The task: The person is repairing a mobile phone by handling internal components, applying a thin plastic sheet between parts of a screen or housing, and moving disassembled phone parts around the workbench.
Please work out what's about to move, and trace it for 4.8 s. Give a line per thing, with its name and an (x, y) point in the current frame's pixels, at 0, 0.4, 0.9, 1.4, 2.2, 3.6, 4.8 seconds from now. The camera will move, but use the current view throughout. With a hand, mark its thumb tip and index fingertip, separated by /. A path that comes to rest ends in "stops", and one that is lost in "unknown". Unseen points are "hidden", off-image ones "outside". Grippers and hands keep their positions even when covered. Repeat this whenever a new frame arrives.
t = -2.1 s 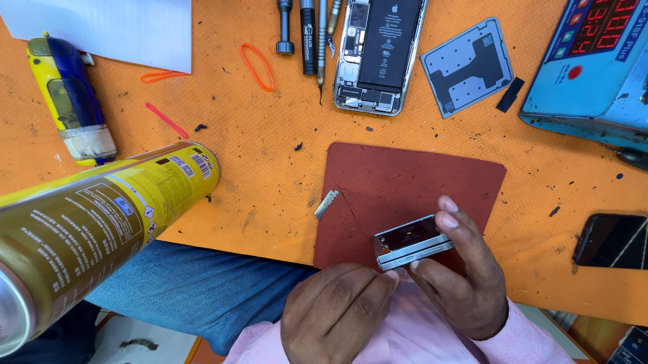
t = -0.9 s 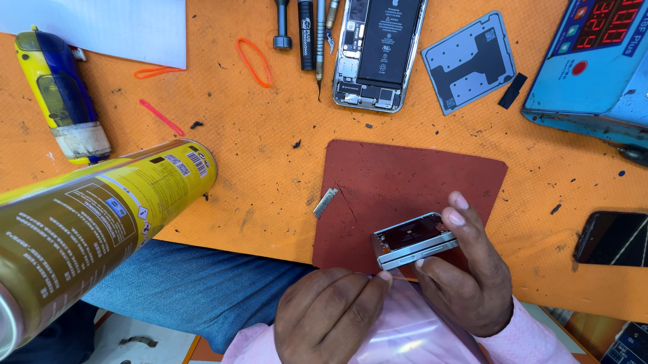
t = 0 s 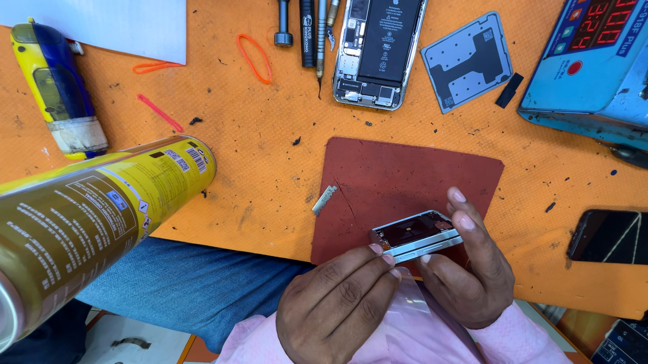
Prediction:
clear plastic sheet: (401, 318) (404, 316) (409, 318) (415, 313) (396, 321) (392, 321) (397, 319)
left hand: (388, 275)/(389, 268) (399, 280)/(394, 273) (399, 283)/(398, 267) (404, 277)/(406, 262) (384, 285)/(386, 271) (387, 281)/(387, 274) (393, 281)/(392, 276)

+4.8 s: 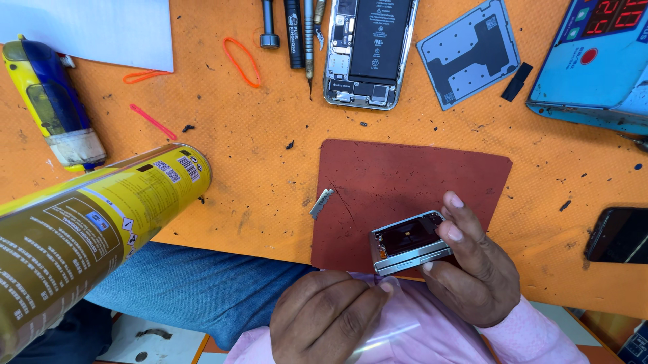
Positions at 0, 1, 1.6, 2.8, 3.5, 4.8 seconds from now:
clear plastic sheet: (390, 328) (400, 327) (387, 332) (424, 324) stops
left hand: (387, 287)/(383, 284) (392, 282)/(388, 279) (377, 285)/(372, 286) (409, 282)/(409, 270) (404, 288)/(402, 276) (408, 282)/(405, 267)

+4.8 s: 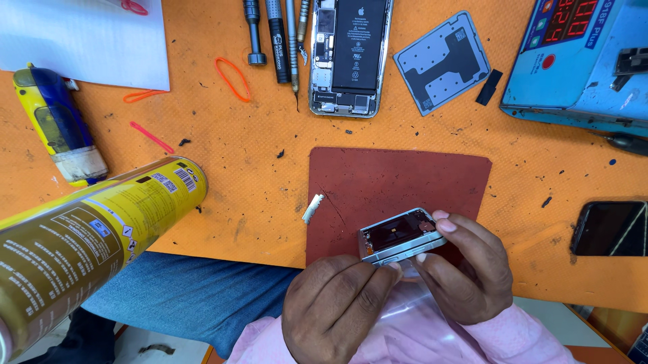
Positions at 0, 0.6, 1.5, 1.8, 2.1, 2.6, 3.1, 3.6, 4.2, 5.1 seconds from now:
folded silver flip phone: (401, 237) (401, 237) (401, 239) (400, 240) (400, 240) (399, 238) (396, 238) (397, 238) (400, 236) (401, 250)
clear plastic sheet: (410, 318) (417, 317) (423, 319) (418, 319) (418, 320) (424, 319) (424, 320) (428, 322) (274, 195) (257, 162)
left hand: (396, 277)/(391, 262) (401, 277)/(398, 262) (406, 276)/(403, 262) (403, 275)/(399, 264) (399, 278)/(397, 265) (398, 278)/(399, 264) (401, 280)/(401, 264) (402, 285)/(401, 268) (313, 237)/(259, 210) (380, 285)/(419, 227)
right hand: (418, 249)/(423, 253) (421, 250)/(427, 252) (422, 253)/(429, 251) (418, 251)/(430, 258) (416, 252)/(434, 257) (418, 249)/(435, 257) (421, 253)/(434, 260) (414, 252)/(434, 255) (406, 243)/(440, 246) (415, 255)/(439, 208)

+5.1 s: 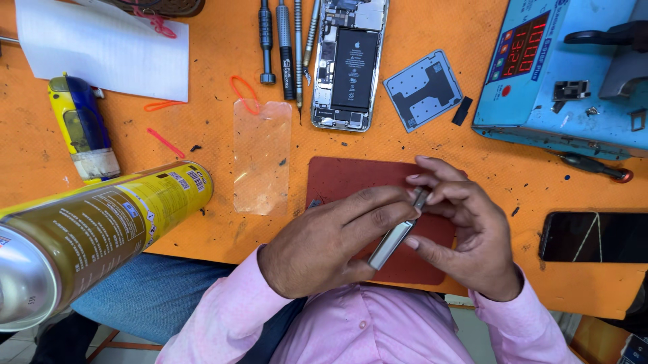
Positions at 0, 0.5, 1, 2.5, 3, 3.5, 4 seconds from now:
folded silver flip phone: (397, 233) (397, 244) (416, 237) (407, 224) (416, 225) (414, 228) (417, 231)
left hand: (378, 264)/(415, 207) (378, 285)/(409, 208) (374, 266)/(385, 192) (336, 226)/(342, 211) (388, 222)/(390, 208) (388, 214)/(387, 200) (390, 222)/(394, 207)
right hand: (409, 240)/(429, 198) (406, 266)/(428, 209) (406, 270)/(436, 200) (421, 266)/(439, 194) (423, 268)/(435, 190) (426, 262)/(409, 188) (424, 263)/(420, 205)

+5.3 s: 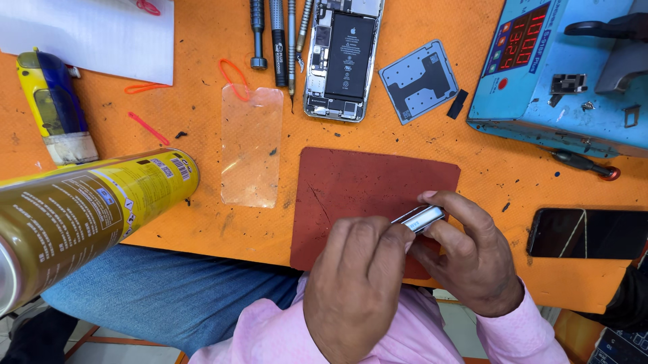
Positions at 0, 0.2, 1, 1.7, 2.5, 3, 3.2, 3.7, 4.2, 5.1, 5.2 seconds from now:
folded silver flip phone: (417, 219) (414, 228) (417, 233) (411, 232) (419, 222) (436, 207) (436, 205) (434, 203) (432, 206) (425, 213) (423, 215)
left hand: (407, 246)/(403, 227) (390, 249)/(388, 229) (389, 277)/(389, 254) (383, 278)/(387, 257) (400, 261)/(408, 187) (433, 252)/(456, 149) (429, 249)/(453, 155) (431, 248)/(461, 155) (435, 252)/(474, 167) (427, 255)/(471, 182) (423, 255)/(469, 185)
right hand: (410, 234)/(432, 223) (407, 236)/(438, 229) (404, 241)/(437, 242) (379, 265)/(428, 244) (421, 250)/(449, 225) (453, 229)/(470, 205) (458, 226)/(472, 207) (465, 216)/(473, 203) (462, 215)/(471, 202) (439, 230)/(465, 215) (422, 240)/(464, 216)

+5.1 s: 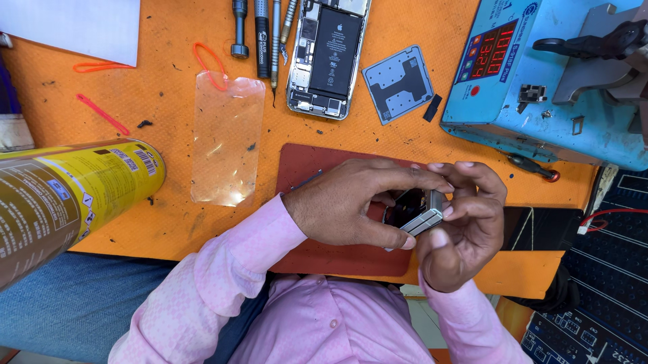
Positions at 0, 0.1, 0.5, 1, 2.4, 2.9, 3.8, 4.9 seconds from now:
folded silver flip phone: (415, 211) (413, 213) (414, 208) (418, 204) (407, 212) (405, 216) (403, 216) (404, 210)
clear plastic sheet: (227, 139) (227, 139) (227, 139) (227, 139) (235, 136) (254, 166) (378, 278) (329, 267)
left hand: (418, 252)/(461, 182) (414, 253)/(458, 184) (411, 244)/(448, 177) (384, 216)/(390, 148) (223, 158)/(182, 117) (277, 182)/(250, 162) (358, 261)/(366, 234) (341, 232)/(336, 220)
right hand: (428, 228)/(451, 214) (411, 237)/(451, 214) (382, 230)/(454, 204) (377, 226)/(461, 204) (371, 225)/(450, 216) (365, 227)/(446, 223) (372, 221)/(442, 229) (360, 214)/(442, 224)

